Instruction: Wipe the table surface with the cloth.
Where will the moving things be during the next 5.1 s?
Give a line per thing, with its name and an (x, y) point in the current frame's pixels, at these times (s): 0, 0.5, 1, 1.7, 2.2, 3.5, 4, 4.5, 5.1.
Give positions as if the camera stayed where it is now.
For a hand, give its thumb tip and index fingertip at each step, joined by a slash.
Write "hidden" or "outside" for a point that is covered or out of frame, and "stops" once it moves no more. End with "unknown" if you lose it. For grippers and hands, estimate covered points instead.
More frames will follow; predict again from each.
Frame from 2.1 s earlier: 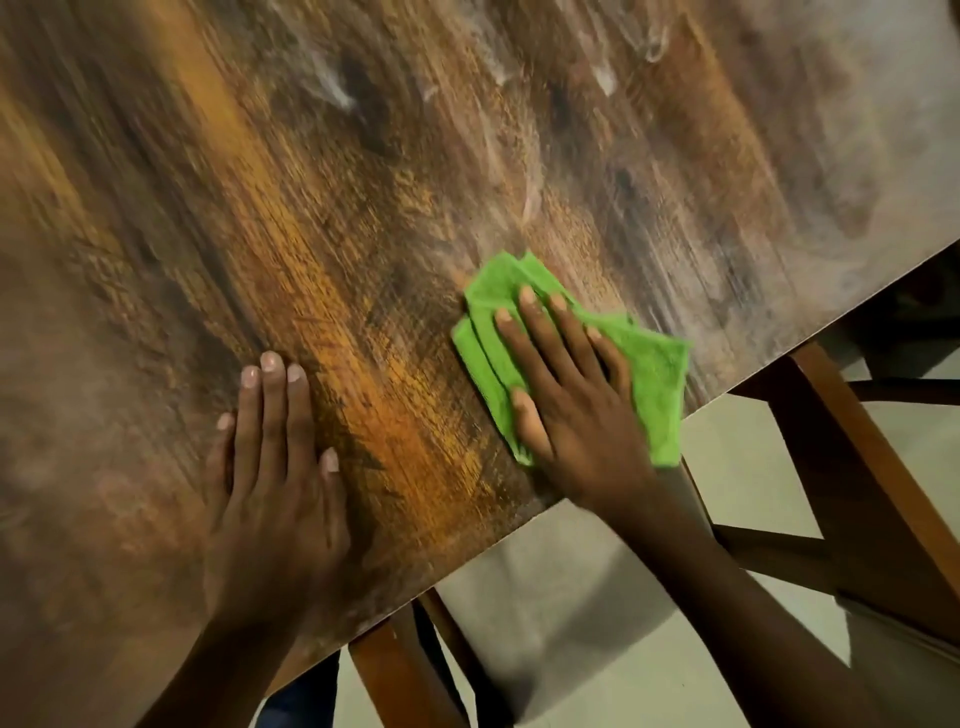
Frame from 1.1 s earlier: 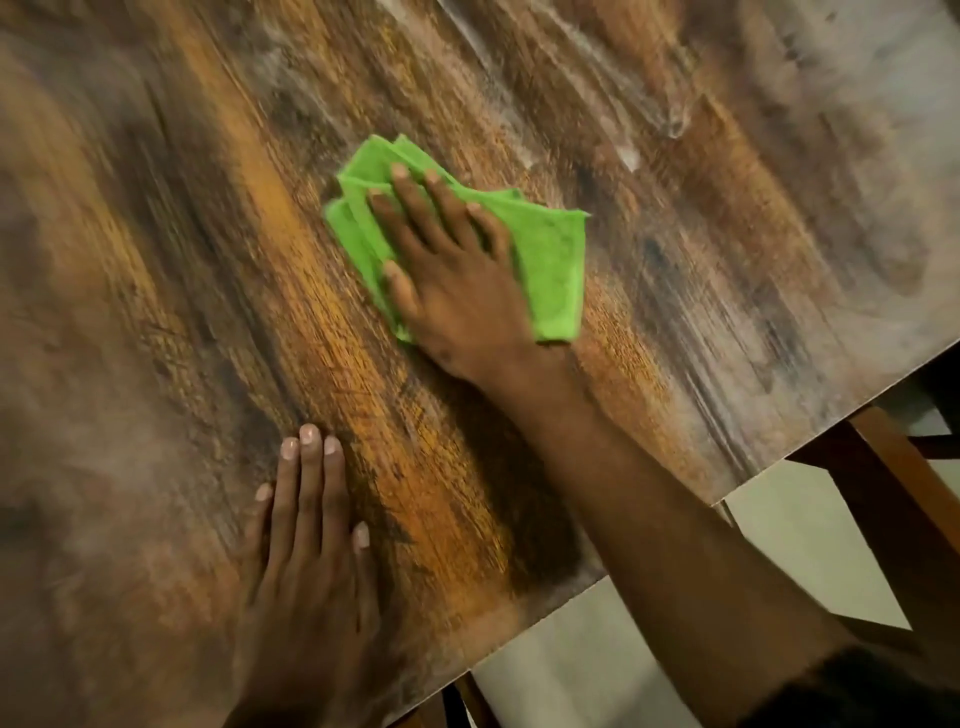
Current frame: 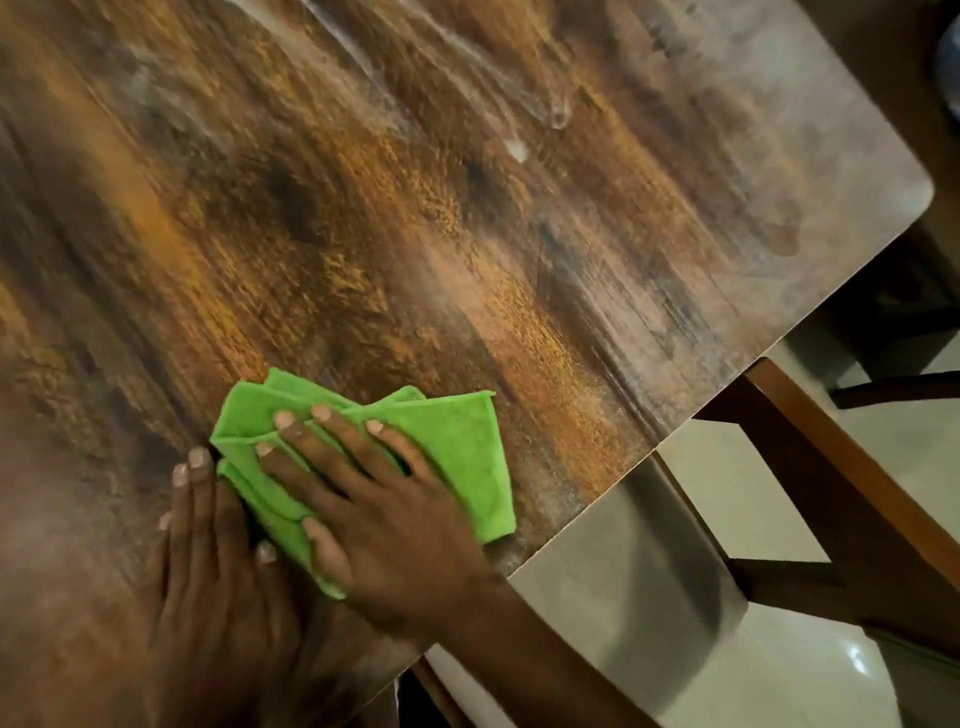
green cloth: (360, 468) (608, 307) (657, 323) (563, 145) (698, 259) (590, 354) (586, 367) stops
left hand: (264, 557)/(211, 487) (521, 373)/(480, 300) (513, 355)/(474, 287) (510, 360)/(479, 292) (512, 361)/(483, 292) (499, 372)/(465, 305) outside/(502, 574) unknown
right hand: (303, 516)/(267, 438) (558, 313)/(550, 248) (621, 331)/(605, 267) (523, 147)/(504, 96) (663, 271)/(646, 207) (534, 368)/(526, 300) outside unknown

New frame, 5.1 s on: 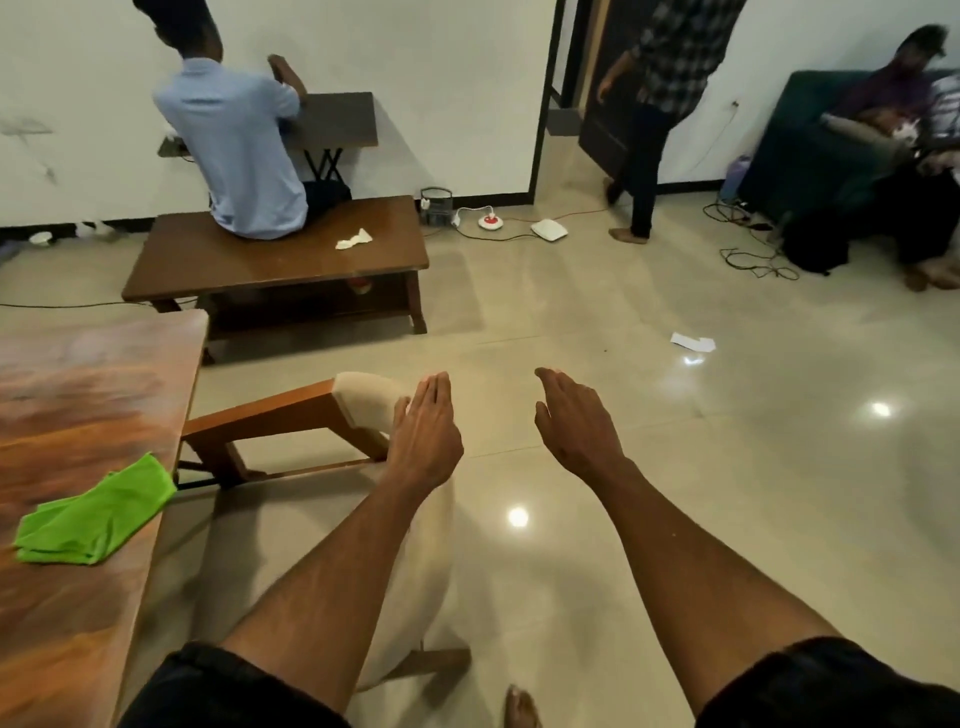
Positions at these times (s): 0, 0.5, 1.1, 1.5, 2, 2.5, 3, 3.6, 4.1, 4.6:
left hand: (443, 422)/(436, 366) (495, 383)/(484, 340) (444, 341)/(418, 317) (414, 298)/(384, 284) (360, 275)/(326, 267) (310, 267)/(275, 265) (278, 303)/(246, 316) (197, 360)/(162, 384) (164, 389)/(169, 447) (135, 494)/(110, 531)
right hand: (546, 406)/(544, 378) (558, 376)/(560, 351) (496, 321)/(493, 301) (462, 273)/(454, 259) (395, 247)/(383, 238) (348, 240)/(332, 235) (285, 269)/(263, 272) (213, 310)/(187, 317) (126, 385)/(98, 412) (116, 521)/(64, 548)

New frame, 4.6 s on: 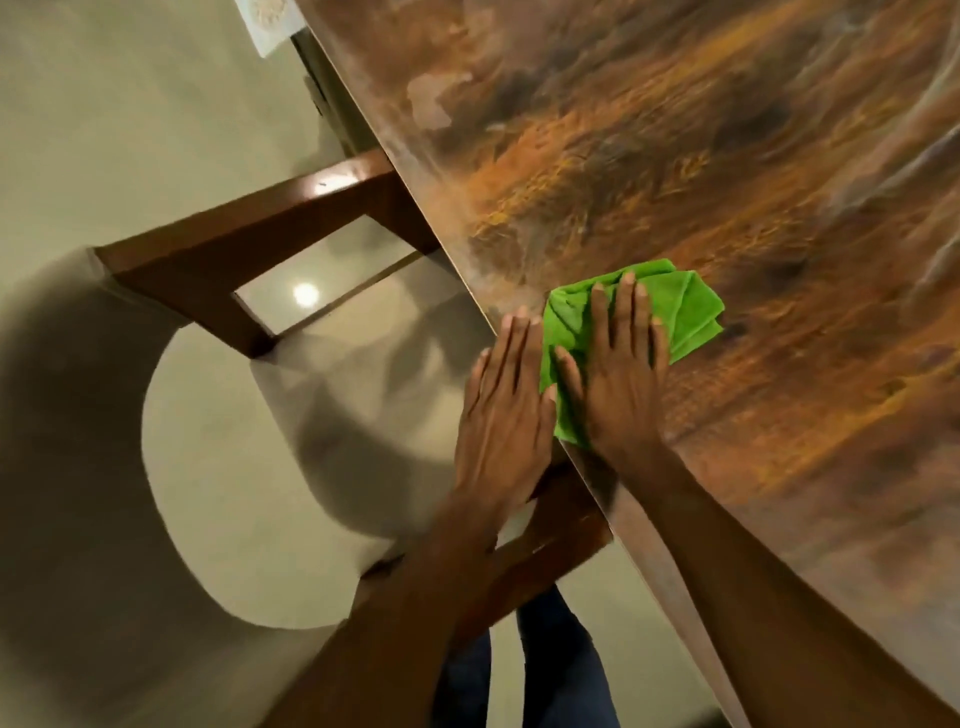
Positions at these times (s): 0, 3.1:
green cloth: (618, 339) (914, 658)
left hand: (546, 384)/(528, 320) (825, 482)/(870, 442)
right hand: (566, 344)/(609, 289) (896, 615)/outside

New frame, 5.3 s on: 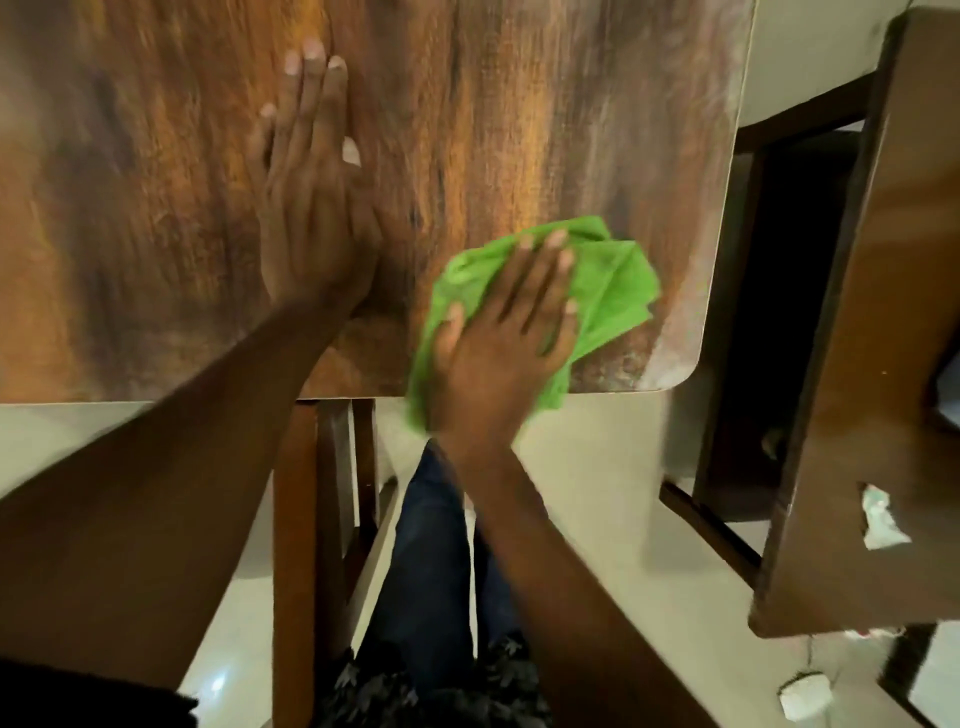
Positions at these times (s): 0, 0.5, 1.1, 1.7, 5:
green cloth: hidden hidden (642, 71) (538, 297) (576, 188)

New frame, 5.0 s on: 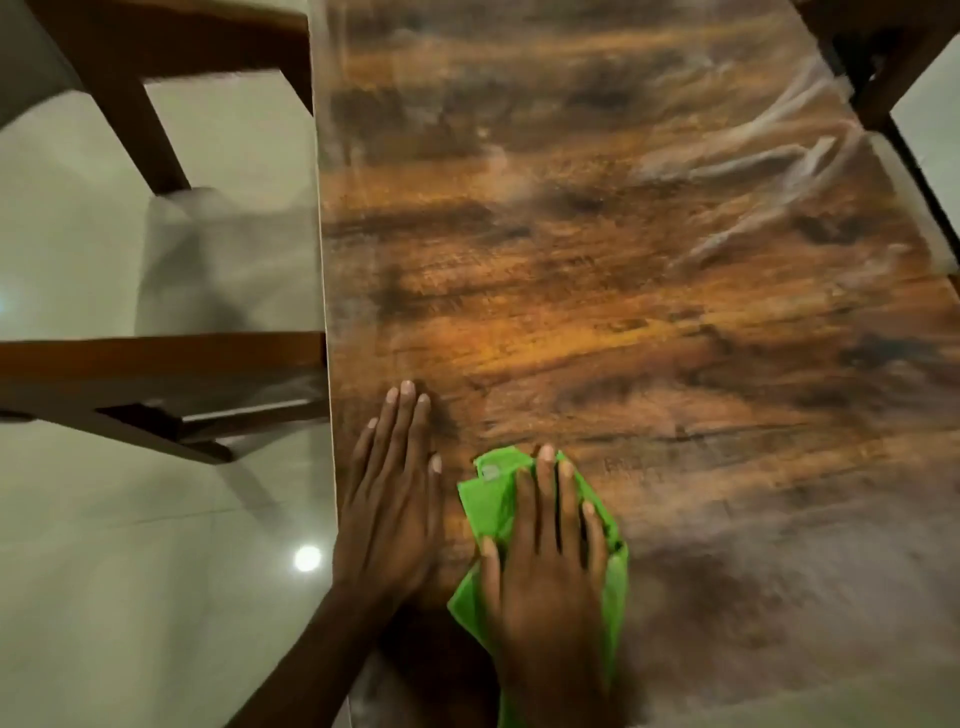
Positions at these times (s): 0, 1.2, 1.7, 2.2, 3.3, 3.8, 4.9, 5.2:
green cloth: (540, 563) (441, 639) (502, 461) (722, 541) (819, 608) (765, 560) (918, 438) outside
left hand: (430, 455)/(415, 392) (412, 455)/(405, 413) (418, 455)/(400, 403) (434, 456)/(410, 396) (637, 528)/(609, 469) (636, 525)/(609, 465) (808, 500)/(764, 437) (865, 471)/(825, 412)
right hand: (488, 533)/(526, 467) (384, 621)/(430, 548) (472, 440)/(475, 377) (686, 506)/(722, 442) (785, 620)/(796, 540) (718, 551)/(745, 480) (880, 419)/(879, 356) outside

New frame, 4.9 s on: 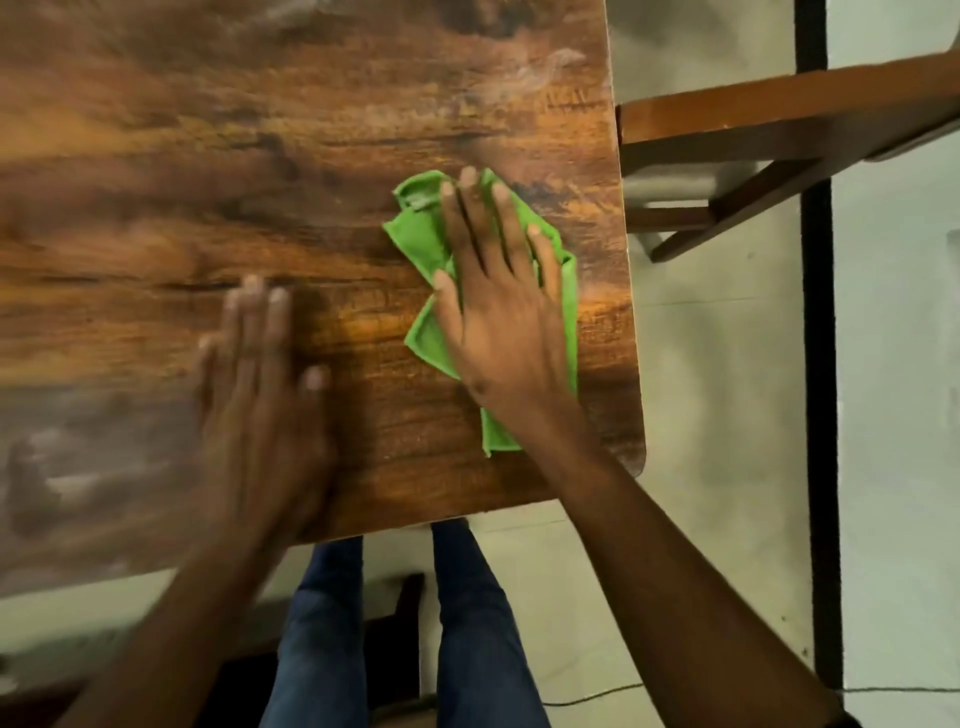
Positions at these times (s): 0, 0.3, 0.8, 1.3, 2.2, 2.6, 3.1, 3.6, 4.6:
green cloth: (487, 300) (569, 418) (541, 255) (549, 289) (465, 236) (492, 247) (408, 198) (420, 186) (495, 32)
left hand: (304, 361)/(262, 283) (412, 333)/(377, 260) (413, 333)/(376, 260) (413, 336)/(376, 262) (407, 325)/(345, 255) (387, 325)/(319, 263) (361, 330)/(286, 275) (440, 335)/(362, 361) (445, 329)/(361, 362)
right hand: (448, 274)/(464, 195) (535, 424)/(550, 351) (499, 223)/(519, 138) (508, 268)/(522, 183) (408, 241)/(368, 160) (455, 275)/(401, 209) (373, 225)/(299, 173) (405, 218)/(325, 185) (482, 66)/(411, 12)

